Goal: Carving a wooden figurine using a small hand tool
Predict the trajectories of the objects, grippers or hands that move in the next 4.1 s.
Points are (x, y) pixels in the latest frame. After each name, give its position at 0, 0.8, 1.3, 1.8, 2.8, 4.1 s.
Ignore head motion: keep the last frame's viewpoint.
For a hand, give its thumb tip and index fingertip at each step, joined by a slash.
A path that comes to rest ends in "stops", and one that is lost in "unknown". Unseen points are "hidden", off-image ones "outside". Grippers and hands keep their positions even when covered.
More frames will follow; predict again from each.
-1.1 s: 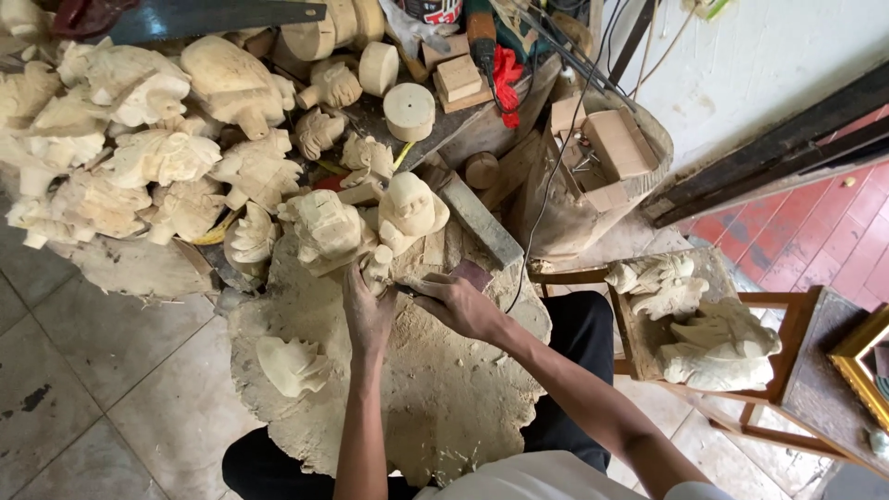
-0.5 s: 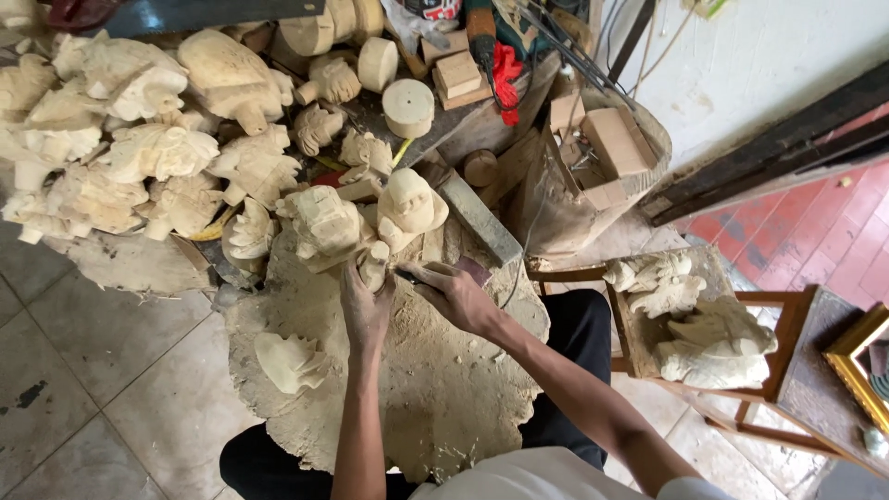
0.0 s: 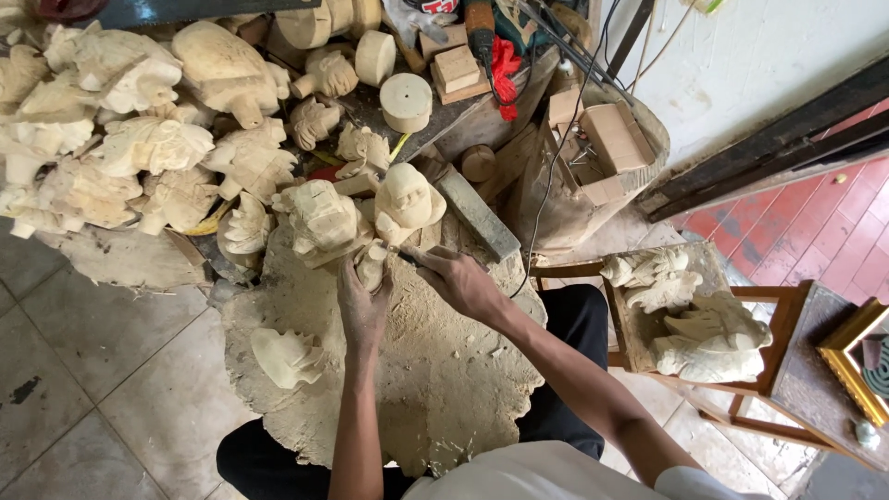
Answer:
black corded rotary carving tool: (411, 260) (404, 264) (407, 260) (407, 267) (401, 270) (405, 283)
right hand: (421, 277)/(416, 269) (413, 276)/(407, 270) (416, 277)/(413, 271) (414, 282)/(411, 278) (406, 283)/(402, 277) (403, 294)/(404, 297)

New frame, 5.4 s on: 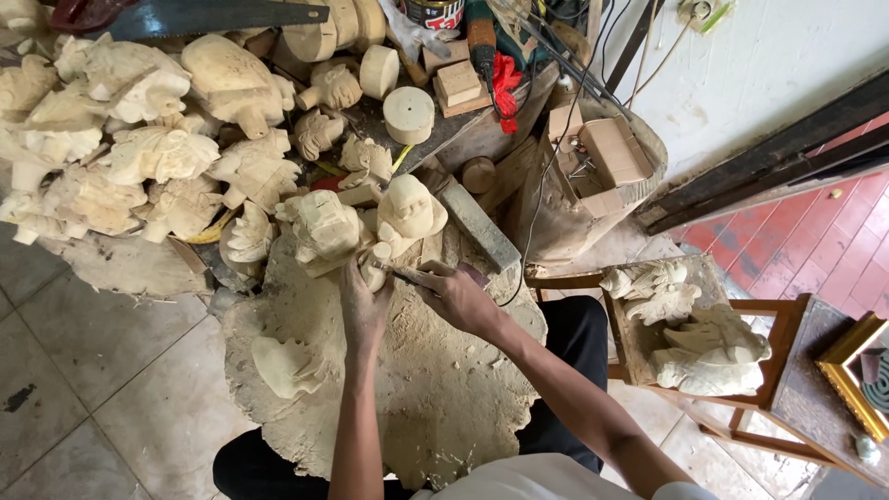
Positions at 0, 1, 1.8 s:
right hand: (418, 296)/(416, 292) (415, 288)/(409, 266) (417, 288)/(412, 269)

